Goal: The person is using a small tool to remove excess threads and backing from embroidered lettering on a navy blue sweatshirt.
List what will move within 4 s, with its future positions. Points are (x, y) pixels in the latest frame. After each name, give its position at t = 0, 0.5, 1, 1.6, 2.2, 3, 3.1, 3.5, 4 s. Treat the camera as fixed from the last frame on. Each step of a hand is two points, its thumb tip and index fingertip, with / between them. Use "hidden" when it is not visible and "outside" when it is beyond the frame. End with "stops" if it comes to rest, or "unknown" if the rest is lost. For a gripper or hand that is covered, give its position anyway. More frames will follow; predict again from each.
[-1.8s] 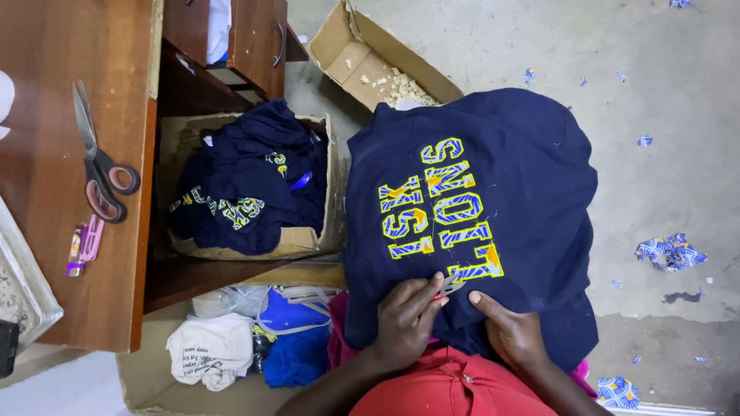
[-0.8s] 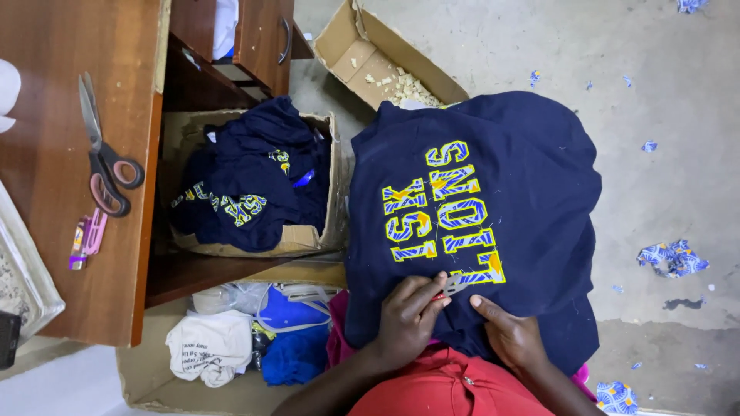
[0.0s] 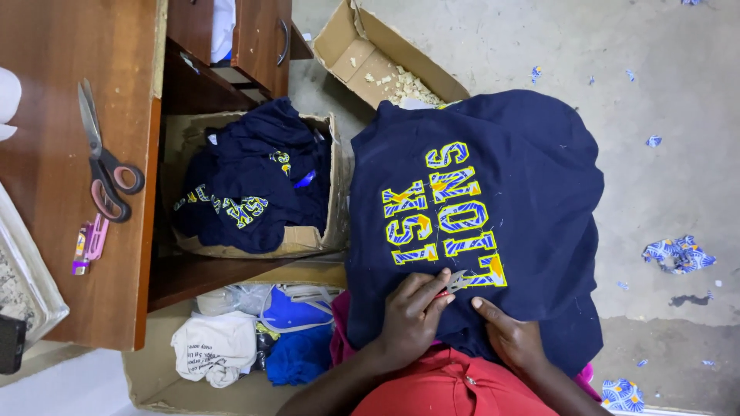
small metal thread snips with red handle: (451, 285) (462, 284) (453, 284) (439, 274) (437, 274) (432, 277) (434, 275) (448, 274) (466, 279)
left hand: (449, 293)/(448, 270) (453, 292)/(461, 275) (450, 294)/(451, 274) (435, 284)/(432, 262) (428, 282)/(432, 265) (425, 285)/(426, 267) (425, 282)/(428, 266) (439, 284)/(442, 266) (469, 287)/(468, 265)
right hand: (473, 304)/(477, 285) (476, 309)/(477, 294) (476, 300)/(488, 268) (480, 315)/(477, 281) (485, 329)/(506, 337) (489, 327)/(463, 275) (486, 327)/(465, 289) (473, 318)/(461, 293) (504, 278)/(484, 274)

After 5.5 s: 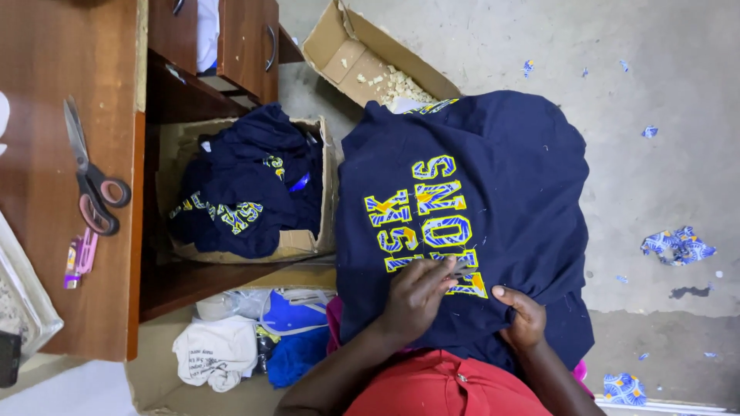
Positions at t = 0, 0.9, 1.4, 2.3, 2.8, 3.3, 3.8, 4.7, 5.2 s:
small metal thread snips with red handle: (456, 267) (470, 284) (471, 285) (471, 278) (465, 273) (448, 268) (461, 266) (449, 266) (459, 272)
left hand: (453, 279)/(452, 260) (463, 291)/(470, 272) (457, 287)/(471, 275) (454, 278)/(471, 269) (456, 284)/(467, 267) (443, 280)/(441, 257) (456, 276)/(453, 257) (441, 273)/(442, 258) (458, 279)/(459, 259)
right hand: (484, 313)/(499, 292) (496, 292)/(495, 284) (488, 309)/(498, 287) (489, 308)/(501, 285) (497, 287)/(482, 280) (497, 247)/(474, 246) (491, 253)/(473, 251) (495, 256)/(476, 252) (487, 283)/(494, 260)

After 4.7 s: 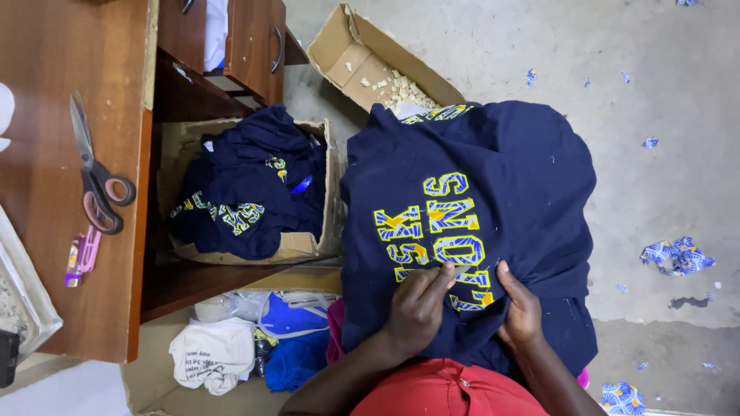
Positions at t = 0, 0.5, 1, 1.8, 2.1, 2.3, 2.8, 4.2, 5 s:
small metal thread snips with red handle: (457, 273) (466, 279) (465, 276) (459, 274) (460, 271) (462, 272) (466, 282) (464, 279) (470, 284)
left hand: (447, 280)/(450, 264) (464, 286)/(466, 266) (459, 287)/(460, 266) (450, 282)/(452, 264) (449, 280)/(459, 263) (453, 280)/(458, 263) (464, 291)/(463, 268) (458, 288)/(458, 269) (456, 293)/(466, 275)
right hand: (500, 265)/(481, 260) (490, 291)/(498, 268) (499, 269)/(489, 263) (484, 298)/(495, 272) (484, 300)/(494, 274) (496, 272)/(487, 264) (486, 298)/(499, 273) (486, 299)/(497, 275) (500, 276)/(477, 271)

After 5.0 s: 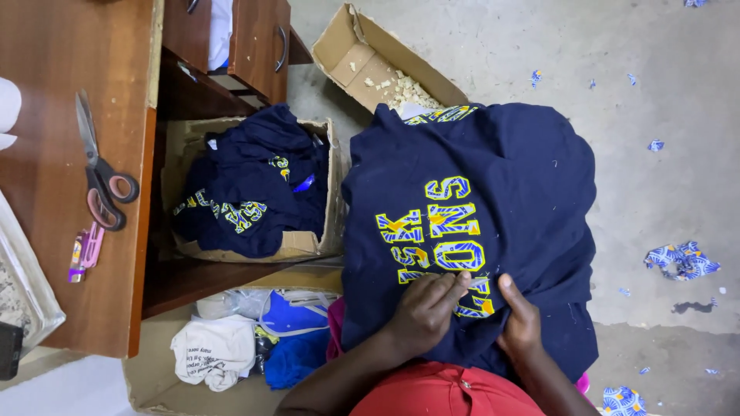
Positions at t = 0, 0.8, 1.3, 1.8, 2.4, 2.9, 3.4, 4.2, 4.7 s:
small metal thread snips with red handle: (471, 284) (418, 275) (423, 292) (424, 276) (424, 290) (422, 284) (421, 289) (423, 284) (427, 278)
left hand: (457, 294)/(467, 275) (408, 283)/(411, 267) (408, 296)/(420, 285) (415, 280)/(416, 267) (427, 306)/(413, 285) (421, 297)/(414, 282) (422, 301)/(410, 286) (420, 298)/(413, 283) (425, 291)/(417, 272)
right hand: (502, 277)/(479, 272) (500, 290)/(465, 270) (504, 289)/(472, 274) (499, 299)/(468, 272) (499, 299)/(467, 288) (494, 302)/(460, 276) (492, 302)/(458, 281) (491, 303)/(458, 276) (488, 308)/(452, 287)

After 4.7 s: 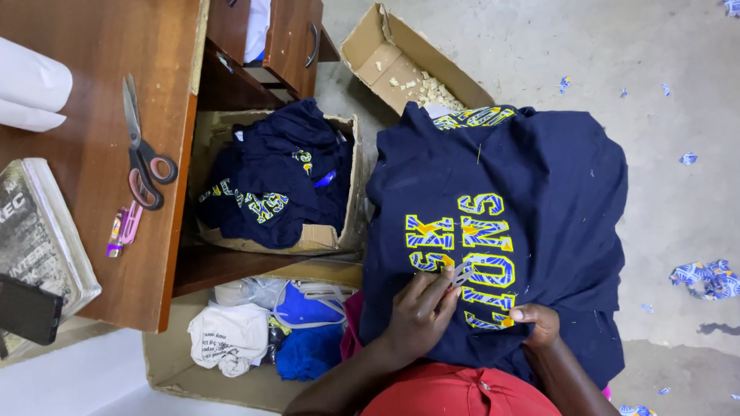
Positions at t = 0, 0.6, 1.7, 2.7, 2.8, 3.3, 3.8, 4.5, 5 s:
left hand: (455, 288)/(450, 267) (461, 289)/(455, 267) (456, 279)/(452, 262) (458, 283)/(451, 264) (456, 285)/(451, 265) (452, 282)/(448, 261) (458, 293)/(457, 273) (467, 291)/(470, 273) (455, 287)/(449, 268)

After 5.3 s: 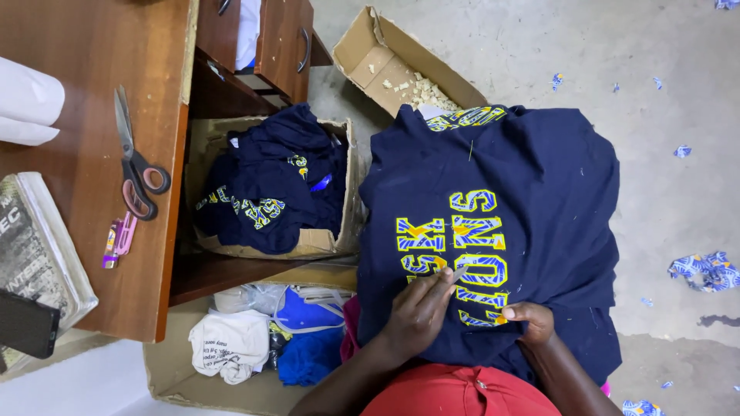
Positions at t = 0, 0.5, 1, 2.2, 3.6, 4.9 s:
small metal thread snips with red handle: (456, 275) (456, 274) (461, 268) (464, 283) (492, 284) (484, 285)
left hand: (452, 288)/(450, 272) (452, 287)/(448, 266) (453, 280)/(458, 262) (457, 293)/(456, 275) (492, 294)/(484, 272) (479, 297)/(476, 281)
right hand: (507, 309)/(477, 299) (506, 313)/(480, 307) (505, 316)/(476, 305) (494, 299)/(479, 286) (498, 305)/(494, 298) (500, 311)/(499, 298)

